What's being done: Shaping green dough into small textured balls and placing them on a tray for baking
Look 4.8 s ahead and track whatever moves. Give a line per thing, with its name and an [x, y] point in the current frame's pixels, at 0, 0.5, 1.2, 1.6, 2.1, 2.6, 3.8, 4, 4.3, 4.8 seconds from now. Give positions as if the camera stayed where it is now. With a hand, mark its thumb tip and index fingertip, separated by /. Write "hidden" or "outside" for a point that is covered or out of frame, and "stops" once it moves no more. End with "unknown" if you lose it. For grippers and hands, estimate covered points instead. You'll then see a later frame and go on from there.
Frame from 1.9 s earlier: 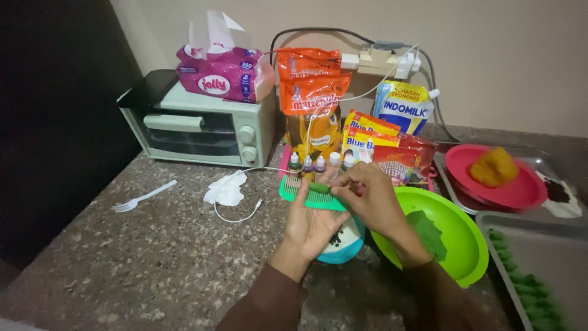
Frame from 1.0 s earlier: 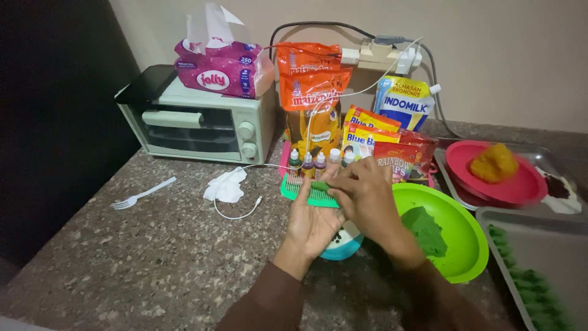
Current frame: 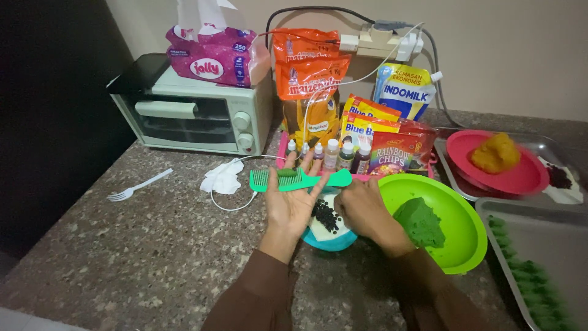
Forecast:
green plastic comb: [300, 181] [305, 185] [315, 188] [317, 190] [360, 221] [415, 273] [393, 257] [392, 256] [381, 240] [361, 208]
small green dough piece: [287, 173] [298, 177] [308, 179] [312, 179] [351, 197] [429, 246] [532, 257] stops
left hand: [270, 167]/[293, 154] [281, 168]/[307, 154] [296, 170]/[319, 158] [298, 167]/[323, 156] [326, 176]/[369, 184] [406, 208]/[458, 238] [375, 207]/[414, 218] [372, 205]/[412, 215] [360, 197]/[400, 203] [337, 189]/[363, 175]
right hand: [341, 211]/[342, 215] [330, 185]/[328, 183] [319, 183]/[316, 183] [319, 186]/[319, 171] [360, 190]/[350, 181] [428, 241]/[422, 236] [533, 253]/[547, 261] [532, 256]/[539, 262] [554, 248]/[554, 253] [478, 224]/[473, 219]

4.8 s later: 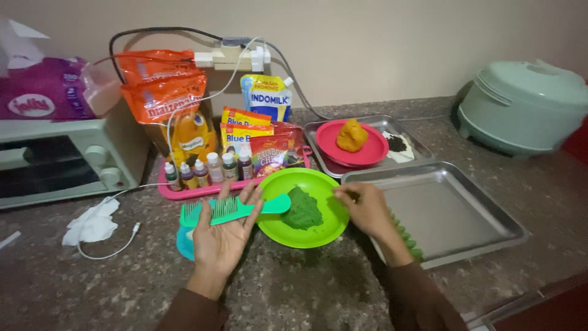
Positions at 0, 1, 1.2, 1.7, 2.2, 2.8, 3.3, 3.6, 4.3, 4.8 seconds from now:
small green dough piece: hidden hidden hidden hidden [324, 211] [244, 231] [234, 237] [233, 239] hidden hidden
right hand: [336, 195]/[334, 192] [319, 218]/[320, 214] [321, 217]/[321, 214] [324, 214]/[324, 214] [327, 211]/[323, 208] [243, 231]/[240, 224] [233, 232]/[235, 234] [234, 239]/[231, 232] [229, 242]/[225, 237] [225, 249]/[224, 240]

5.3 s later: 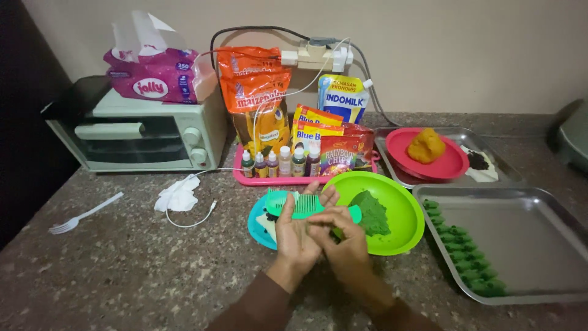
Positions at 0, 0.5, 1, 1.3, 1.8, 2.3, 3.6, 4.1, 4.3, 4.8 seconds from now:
green plastic comb: [312, 209] [309, 208] [312, 208] [315, 211] [360, 226] [307, 213] stops
left hand: [289, 195]/[317, 186] [283, 194]/[309, 186] [287, 193]/[315, 184] [293, 195]/[323, 202] [284, 194]/[322, 177] [279, 196]/[320, 183] [279, 198]/[312, 182] stops
right hand: [309, 231]/[306, 224] [303, 236]/[302, 226] [309, 231]/[304, 227] [321, 200]/[305, 172] [287, 192]/[280, 154] [307, 180]/[295, 151] [387, 211]/[383, 209] [392, 218]/[382, 208] [390, 217]/[384, 211] [377, 204]/[377, 203]

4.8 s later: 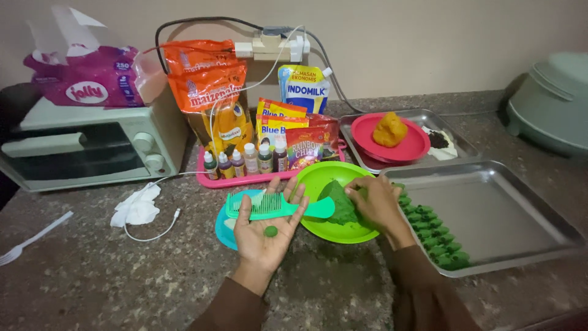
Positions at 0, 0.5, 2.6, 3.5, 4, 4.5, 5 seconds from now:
green plastic comb: [279, 209] [280, 209] [256, 205] [266, 209] [279, 208] [280, 208] [294, 214]
left hand: [246, 195]/[276, 178] [246, 196]/[276, 178] [246, 192]/[274, 168] [246, 194]/[286, 176] [250, 194]/[280, 181] [232, 202]/[249, 171] [233, 208]/[234, 177]
right hand: [347, 191]/[347, 191] [355, 192]/[354, 195] [255, 193]/[241, 157] [259, 181]/[252, 151] [280, 182]/[280, 188] [252, 187]/[249, 160] [252, 176]/[251, 148]

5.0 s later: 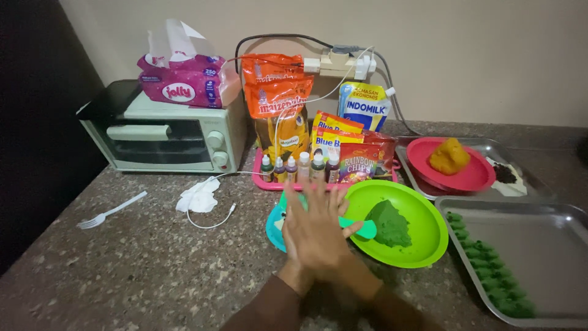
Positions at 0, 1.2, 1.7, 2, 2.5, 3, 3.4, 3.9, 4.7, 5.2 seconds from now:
green plastic comb: [349, 225] [329, 222] [332, 212] [329, 222] [323, 225] [335, 224] stops
left hand: [291, 210]/[295, 181] [310, 201]/[347, 185] [300, 200]/[341, 191] [299, 199]/[320, 190] [306, 199]/[344, 186] [314, 199]/[333, 181] [309, 198]/[331, 182] [313, 199]/[335, 187] [317, 198]/[336, 182] [318, 198]/[338, 183]
right hand: [312, 183]/[312, 156] [322, 170]/[322, 142] [322, 210]/[322, 182] [325, 235]/[320, 199] [317, 182]/[312, 164] [336, 185]/[328, 168] [325, 217]/[323, 203] [326, 208]/[324, 193] [345, 197]/[339, 183] [335, 220]/[336, 211]

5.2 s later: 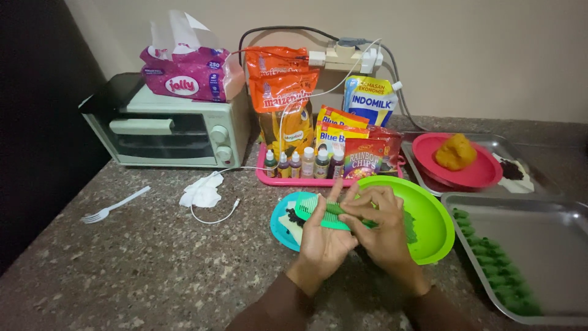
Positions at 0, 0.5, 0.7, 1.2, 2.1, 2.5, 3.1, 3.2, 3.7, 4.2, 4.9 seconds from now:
green plastic comb: [340, 218] [329, 208] [298, 196] [278, 189] [310, 204] [331, 216] [325, 214] [325, 214] [282, 193] [285, 194] [317, 216]
small green dough piece: [334, 209] [316, 200] [284, 189] [265, 184] [300, 196] [326, 206] [324, 205] [324, 206] [270, 187] [273, 188] [316, 206]
left hand: [322, 194]/[342, 180] [300, 188]/[319, 173] [266, 178]/[284, 162] [247, 177]/[263, 160] [285, 183]/[305, 169] [317, 192]/[337, 181] [317, 191]/[337, 180] [316, 192]/[336, 182] [256, 179]/[271, 165] [256, 179]/[274, 166] [310, 196]/[327, 184]
right hand: [339, 216]/[340, 207] [369, 200]/[369, 205] [374, 199]/[378, 194] [321, 217]/[318, 219] [326, 207]/[326, 201] [330, 202]/[328, 198] [323, 209]/[321, 200] [323, 209]/[319, 201] [330, 215]/[326, 213] [326, 229]/[325, 229] [316, 208]/[317, 210]

